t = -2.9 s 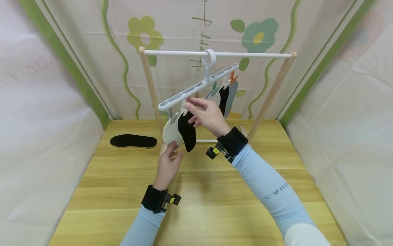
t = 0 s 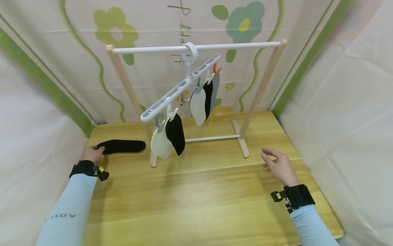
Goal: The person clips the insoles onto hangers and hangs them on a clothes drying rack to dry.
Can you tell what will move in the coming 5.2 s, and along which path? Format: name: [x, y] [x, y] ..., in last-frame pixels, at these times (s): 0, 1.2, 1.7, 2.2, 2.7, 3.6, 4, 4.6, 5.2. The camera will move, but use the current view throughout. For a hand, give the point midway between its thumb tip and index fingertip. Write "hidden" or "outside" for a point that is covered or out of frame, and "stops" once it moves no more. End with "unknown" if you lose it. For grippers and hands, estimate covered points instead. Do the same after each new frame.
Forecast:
black insole: hidden [119, 146] [107, 142] [100, 148] [113, 165] [155, 178] [169, 174] [184, 171] [188, 170]
right hand: [264, 152] [271, 153] [267, 151] [266, 153] [263, 152] [257, 149] [251, 145] [222, 115] [188, 95]

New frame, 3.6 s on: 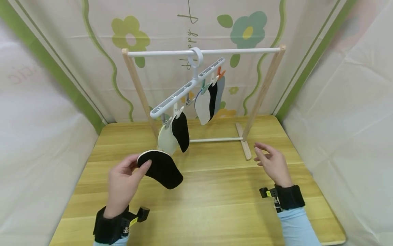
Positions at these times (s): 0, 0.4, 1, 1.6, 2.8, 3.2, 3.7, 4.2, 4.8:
black insole: [161, 168] [174, 165] [188, 164] [191, 162] [183, 152] [183, 141] [183, 132] [184, 131] hidden
left hand: [147, 162] [164, 157] [177, 153] [182, 152] [176, 135] [176, 123] [175, 114] [176, 113] unknown
right hand: [257, 147] [251, 144] [224, 115] [193, 95] [179, 96] [176, 95] stops

